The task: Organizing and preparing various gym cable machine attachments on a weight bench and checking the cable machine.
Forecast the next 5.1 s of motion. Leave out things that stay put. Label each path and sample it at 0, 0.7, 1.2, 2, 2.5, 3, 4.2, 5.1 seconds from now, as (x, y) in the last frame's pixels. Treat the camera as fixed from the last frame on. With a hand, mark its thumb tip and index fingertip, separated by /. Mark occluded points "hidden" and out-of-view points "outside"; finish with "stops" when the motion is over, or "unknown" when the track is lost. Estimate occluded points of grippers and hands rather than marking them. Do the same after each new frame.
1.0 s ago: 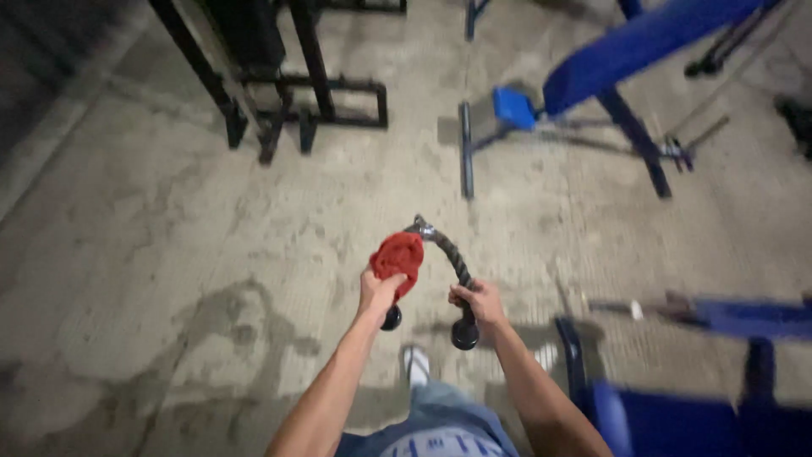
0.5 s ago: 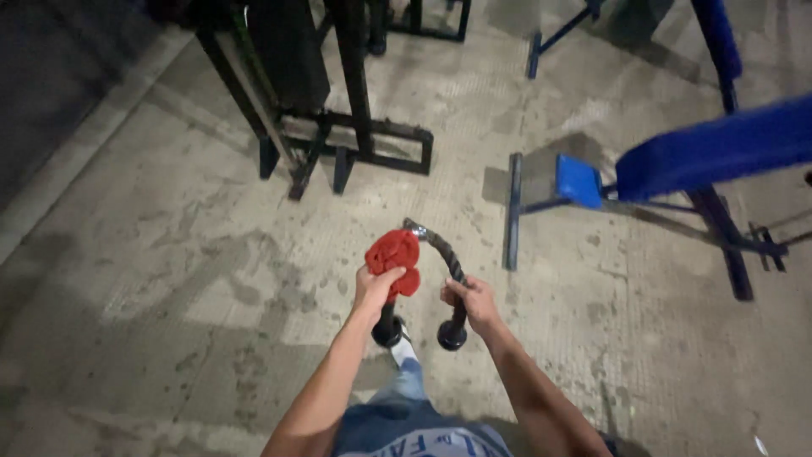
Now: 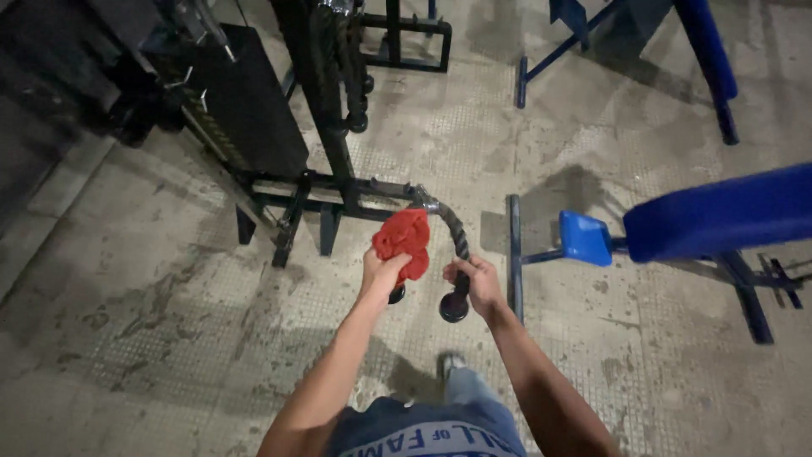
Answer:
red cloth: (403, 240) (423, 89) (400, 22) (356, 25) (328, 26) (306, 63) (309, 415) outside
black tricep rope attachment: (430, 204) (458, 10) outside outside outside outside hidden hidden
left hand: (408, 255)/(406, 236) (430, 107)/(418, 91) (407, 35)/(393, 20) (365, 32)/(352, 21) (339, 28)/(325, 31) (314, 63)/(301, 66) (312, 400)/(312, 419) outside
right hand: (456, 259)/(454, 265) (464, 93)/(459, 92) (440, 35)/(437, 30) (390, 5)/(383, 2) (376, 10)/(372, 16) (362, 36)/(363, 26) (241, 356)/(211, 358) outside

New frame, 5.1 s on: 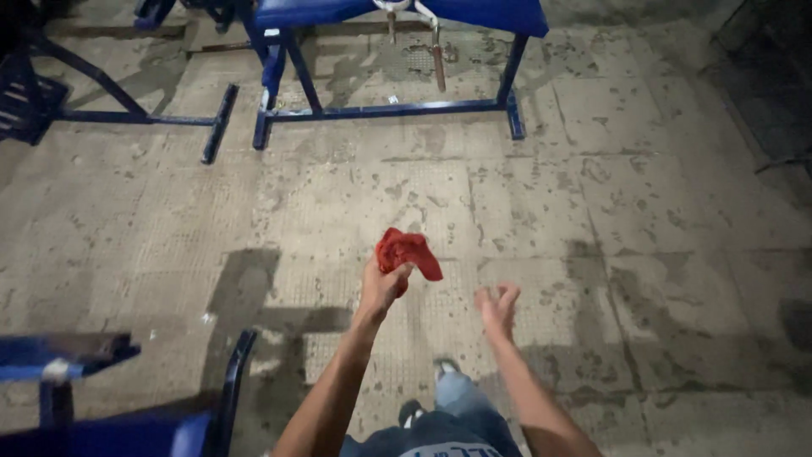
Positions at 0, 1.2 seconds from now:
red cloth: (406, 254) (311, 31)
left hand: (409, 265)/(404, 250) (314, 35)/(311, 33)
right hand: (484, 293)/(500, 288) (371, 65)/(380, 61)

